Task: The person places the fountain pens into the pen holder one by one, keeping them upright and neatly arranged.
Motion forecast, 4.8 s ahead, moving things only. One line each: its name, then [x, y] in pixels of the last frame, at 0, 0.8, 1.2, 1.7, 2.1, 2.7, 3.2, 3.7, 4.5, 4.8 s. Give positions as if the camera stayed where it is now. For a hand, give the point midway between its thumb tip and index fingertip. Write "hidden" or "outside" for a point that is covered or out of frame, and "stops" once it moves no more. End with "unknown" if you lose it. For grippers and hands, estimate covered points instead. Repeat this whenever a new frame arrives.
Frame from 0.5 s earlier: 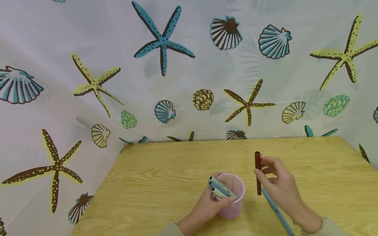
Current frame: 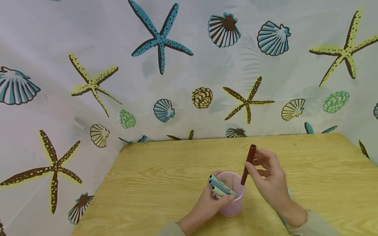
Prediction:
dark red fountain pen: [248, 165] [240, 174] [238, 178] [234, 181] [224, 179] stops
right hand: [234, 154] [226, 163] [223, 166] [223, 169] [226, 169] [233, 169] [243, 169] [251, 167] [262, 168] [264, 174]

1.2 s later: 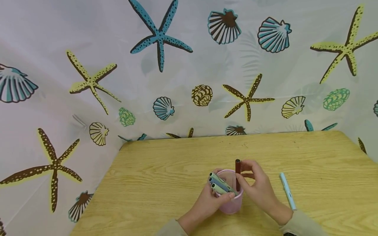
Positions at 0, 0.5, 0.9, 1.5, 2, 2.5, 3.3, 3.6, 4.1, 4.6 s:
dark red fountain pen: [238, 176] [234, 179] [224, 177] stops
right hand: [223, 164] [223, 167] [226, 167] [233, 167] [243, 167] [251, 165] [262, 166] [263, 171] [263, 177] [265, 177]

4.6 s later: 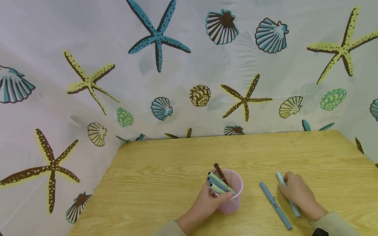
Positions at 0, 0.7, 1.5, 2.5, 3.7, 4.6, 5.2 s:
light blue fountain pen: [288, 195] [290, 191] [284, 183] [264, 171] [241, 170] [236, 179] [236, 180]
right hand: [263, 176] [264, 172] [258, 164] [246, 157] [226, 160] [224, 170] [231, 170]

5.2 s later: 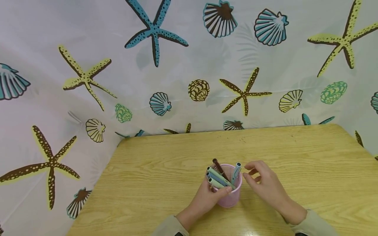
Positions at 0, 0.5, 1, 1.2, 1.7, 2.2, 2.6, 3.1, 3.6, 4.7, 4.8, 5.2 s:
steel blue fountain pen: [276, 203] [276, 203] [276, 203] [276, 203] [274, 201] [274, 201] [273, 201] [271, 197] [267, 188] [244, 171] [241, 172] [235, 175]
right hand: [230, 166] [236, 166] [244, 170] [245, 172] [247, 179] [247, 182] [247, 181] [245, 176] [243, 169] [233, 160] [230, 161] [223, 166]

